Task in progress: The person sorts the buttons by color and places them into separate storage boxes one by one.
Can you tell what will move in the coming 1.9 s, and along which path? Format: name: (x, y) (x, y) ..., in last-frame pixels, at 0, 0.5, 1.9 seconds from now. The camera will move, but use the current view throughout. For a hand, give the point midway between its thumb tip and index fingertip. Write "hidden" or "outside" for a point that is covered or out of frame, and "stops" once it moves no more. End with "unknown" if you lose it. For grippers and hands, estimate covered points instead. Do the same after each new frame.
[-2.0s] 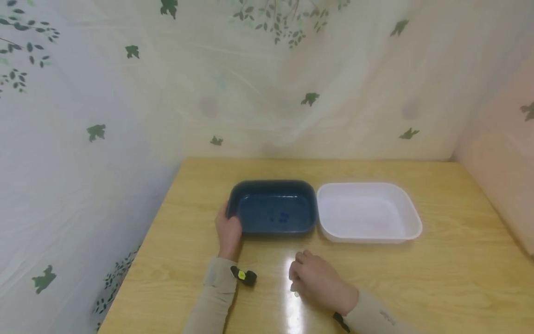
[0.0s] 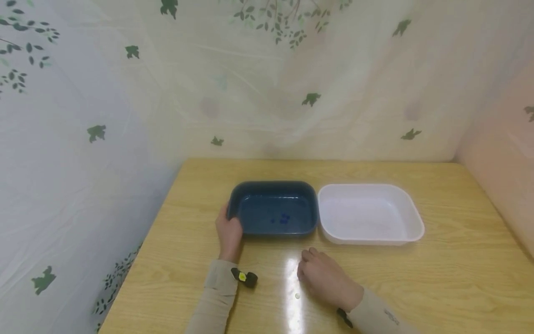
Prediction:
blue button: (300, 277) (299, 276) (297, 261)
right hand: (306, 277) (307, 276) (300, 254)

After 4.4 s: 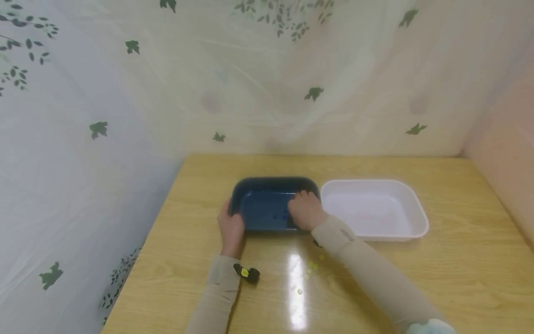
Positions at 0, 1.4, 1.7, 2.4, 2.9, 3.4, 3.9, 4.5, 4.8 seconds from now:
yellow button: (321, 257) (321, 257) (321, 257) (321, 257) (323, 257) (324, 256) (328, 247) (359, 198) (360, 193)
right hand: (297, 212) (304, 199) (315, 194) (323, 252) (330, 260) (332, 257) (330, 250) (359, 204) (360, 196)

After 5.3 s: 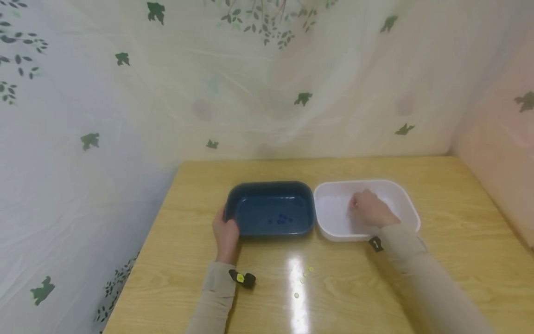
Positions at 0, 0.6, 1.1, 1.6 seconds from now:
right hand: (353, 210) (354, 214) (355, 213) (340, 220)

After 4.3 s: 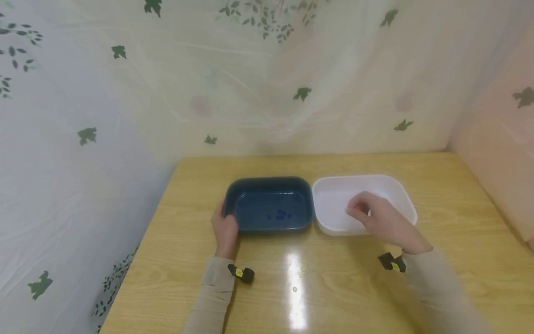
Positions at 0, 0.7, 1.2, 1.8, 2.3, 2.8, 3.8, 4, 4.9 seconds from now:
yellow button: (348, 211) (358, 210) stops
right hand: (348, 212) (359, 210) (361, 212) (359, 206) (318, 236) (305, 273) (306, 270) stops

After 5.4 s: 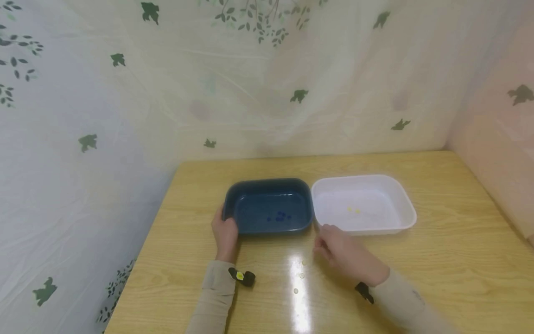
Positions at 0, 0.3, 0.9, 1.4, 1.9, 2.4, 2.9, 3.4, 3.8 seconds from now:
yellow button: (316, 246) (322, 239) (329, 226) (341, 213) (345, 214) stops
right hand: (317, 249) (323, 241) (330, 225) (344, 212) (346, 215) (347, 213) (348, 213) (356, 197) (351, 197)

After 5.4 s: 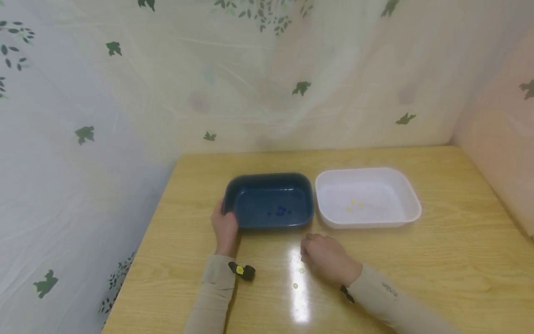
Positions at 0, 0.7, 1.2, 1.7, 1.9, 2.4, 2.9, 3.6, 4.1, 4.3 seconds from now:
yellow button: (303, 258) (304, 258) (304, 257) (306, 253) (311, 246) (319, 239) (325, 226) (352, 204) (359, 206) (357, 207)
right hand: (304, 256) (306, 257) (307, 260) (315, 257) (314, 251) (325, 241) (329, 229) (355, 204) (360, 206) (359, 208)

